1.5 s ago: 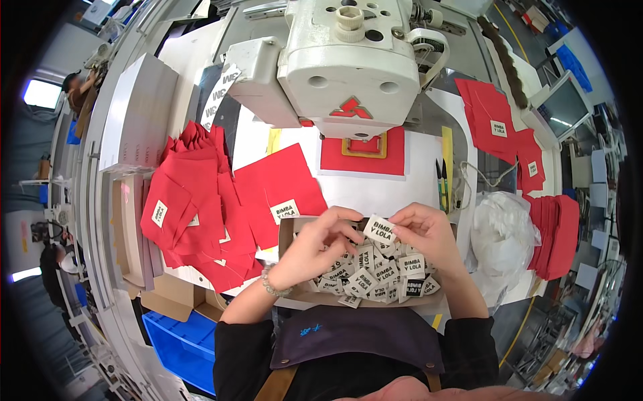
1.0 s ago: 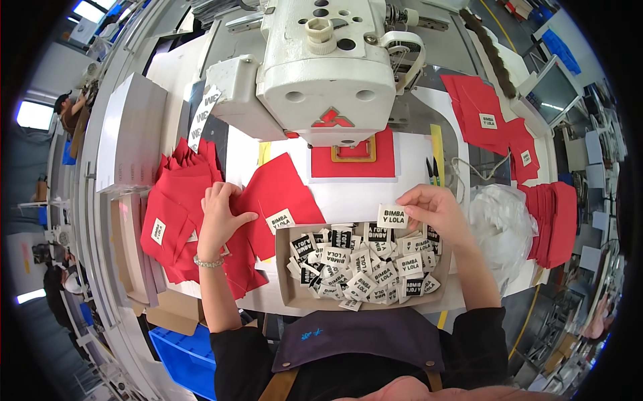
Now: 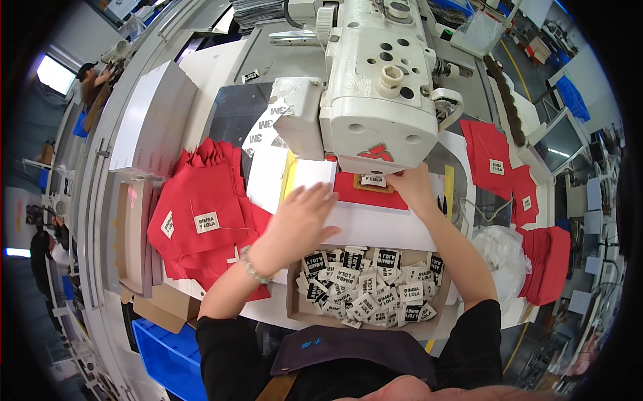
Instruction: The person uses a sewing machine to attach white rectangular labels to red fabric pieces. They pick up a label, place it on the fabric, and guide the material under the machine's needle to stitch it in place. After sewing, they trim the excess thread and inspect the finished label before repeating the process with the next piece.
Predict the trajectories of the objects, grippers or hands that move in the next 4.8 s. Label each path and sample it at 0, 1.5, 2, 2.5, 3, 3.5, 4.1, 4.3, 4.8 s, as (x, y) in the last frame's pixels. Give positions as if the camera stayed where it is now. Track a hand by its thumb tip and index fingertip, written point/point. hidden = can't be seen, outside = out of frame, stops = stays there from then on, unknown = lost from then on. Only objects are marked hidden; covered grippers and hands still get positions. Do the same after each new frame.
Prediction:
left hand: (336, 229)/(335, 194) (369, 222)/(373, 184) (350, 215)/(349, 179) (342, 219)/(344, 186) (366, 220)/(378, 187) (360, 239)/(361, 224) (357, 239)/(358, 223) (348, 227)/(349, 210) (343, 247)/(350, 218)
right hand: (386, 172)/(389, 162) (403, 196)/(392, 189) (397, 200)/(386, 190) (397, 190)/(392, 185) (412, 185)/(406, 179) (394, 195)/(390, 179) (383, 182)/(376, 165) (392, 185)/(390, 173) (392, 184)/(392, 178)

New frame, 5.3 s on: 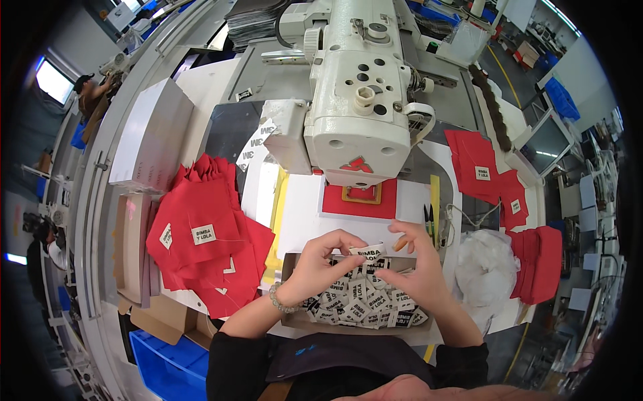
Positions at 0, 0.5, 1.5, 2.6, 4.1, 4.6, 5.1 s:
white BIMBA Y LOLA label: (369, 254) (369, 280) (370, 279) (366, 278) (362, 264) stops
left hand: (359, 262)/(363, 246) (356, 286)/(357, 282) (366, 286)/(365, 276) (354, 268)/(355, 255) (357, 272)/(359, 259) (358, 271)/(360, 258) (356, 267)/(362, 256)
right hand: (379, 269)/(386, 240) (377, 288)/(376, 287) (373, 281)/(378, 277) (377, 285)/(372, 286) (368, 272)/(366, 257) stops

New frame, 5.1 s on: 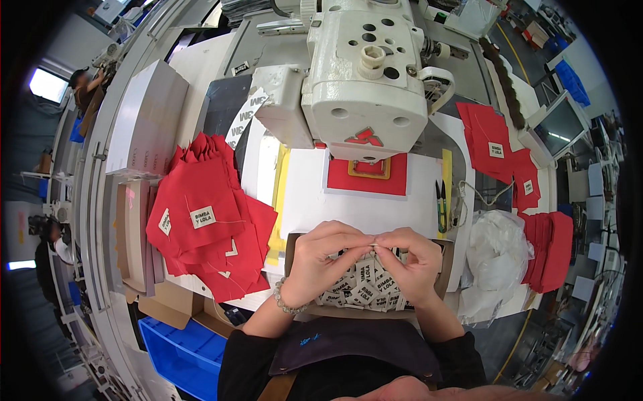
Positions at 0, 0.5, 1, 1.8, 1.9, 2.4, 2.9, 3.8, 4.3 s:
white BIMBA Y LOLA label: (373, 244) (374, 241) (375, 242) (376, 242) (375, 241) (376, 241) (380, 237) (383, 233) (380, 238)
left hand: (364, 249)/(369, 238) (365, 244)/(371, 235) (365, 244)/(369, 238) (368, 246)/(368, 239) (369, 247)/(366, 236) (371, 249)/(374, 233) (375, 243)/(376, 238) (374, 240)/(370, 237) (376, 247)/(373, 241)
right hand: (376, 250)/(379, 241) (379, 248)/(380, 242) (379, 248)/(381, 242) (380, 247)/(382, 241) (381, 248)/(382, 242) (383, 248)/(383, 240) (384, 245)/(385, 238) (388, 240)/(391, 235) (384, 247)/(386, 243)

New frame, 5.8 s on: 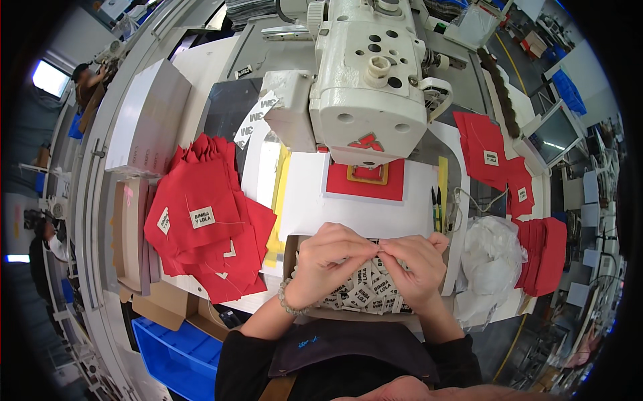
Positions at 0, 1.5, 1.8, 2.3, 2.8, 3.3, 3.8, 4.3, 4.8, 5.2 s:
white BIMBA Y LOLA label: (379, 249) (380, 242) (378, 248) (378, 249) (381, 263) (380, 276) (381, 259) (383, 237) (379, 216) (374, 212)
left hand: (369, 256)/(374, 249) (365, 245)/(373, 243) (368, 249)/(368, 246) (370, 251)/(366, 248) (360, 269)/(367, 260) (356, 277)/(365, 274) (362, 265)/(366, 257) (369, 234)/(362, 235) (351, 215)/(344, 207) (353, 211)/(353, 191)
right hand: (382, 252)/(385, 246) (384, 248)/(392, 252) (384, 253)/(393, 255) (386, 252)/(397, 256) (395, 262)/(401, 275) (399, 274)/(402, 287) (395, 260)/(400, 269) (385, 249)/(387, 215) (390, 226)/(385, 215) (387, 217)/(386, 198)

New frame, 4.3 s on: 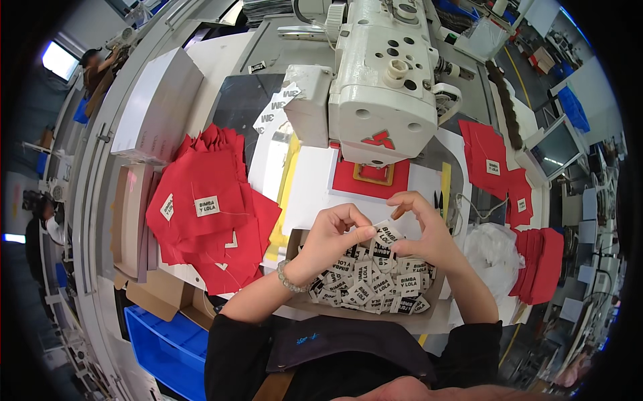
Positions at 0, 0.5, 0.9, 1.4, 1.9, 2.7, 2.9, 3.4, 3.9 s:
white BIMBA Y LOLA label: (387, 235) (383, 215) (379, 210) (377, 203) (374, 175) stops
left hand: (373, 231)/(366, 232) (357, 211)/(350, 204) (358, 208)/(359, 189) (358, 205)/(357, 187) (350, 204)/(362, 179) (345, 199)/(361, 176) (347, 198)/(362, 175) (351, 202)/(366, 178) (354, 204)/(367, 175)
right hand: (388, 246)/(391, 213) (393, 225)/(389, 214) (391, 216)/(391, 198) (389, 208)/(399, 198) (385, 178)/(381, 174) (383, 171)/(383, 163) (382, 172)/(384, 164) (382, 172)/(382, 160) (396, 173)/(392, 165)

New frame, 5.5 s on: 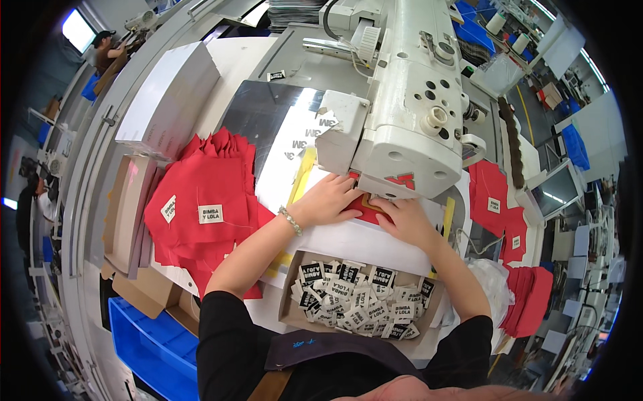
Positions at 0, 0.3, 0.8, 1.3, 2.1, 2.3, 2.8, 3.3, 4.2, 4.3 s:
left hand: (358, 214)/(360, 189) (357, 210)/(359, 189) (356, 209)/(355, 190) (354, 207)/(355, 188) (353, 207)/(352, 192) (352, 206)/(352, 190) (351, 206)/(350, 192) (345, 198)/(352, 185) (343, 192)/(345, 186) (336, 195)/(338, 189)
right hand: (379, 218)/(373, 203) (385, 217)/(377, 200) (386, 218)/(377, 201) (411, 209)/(402, 203) (389, 223)/(381, 205) (388, 223)/(379, 204) (387, 223)/(378, 207) (387, 217)/(379, 201) stops

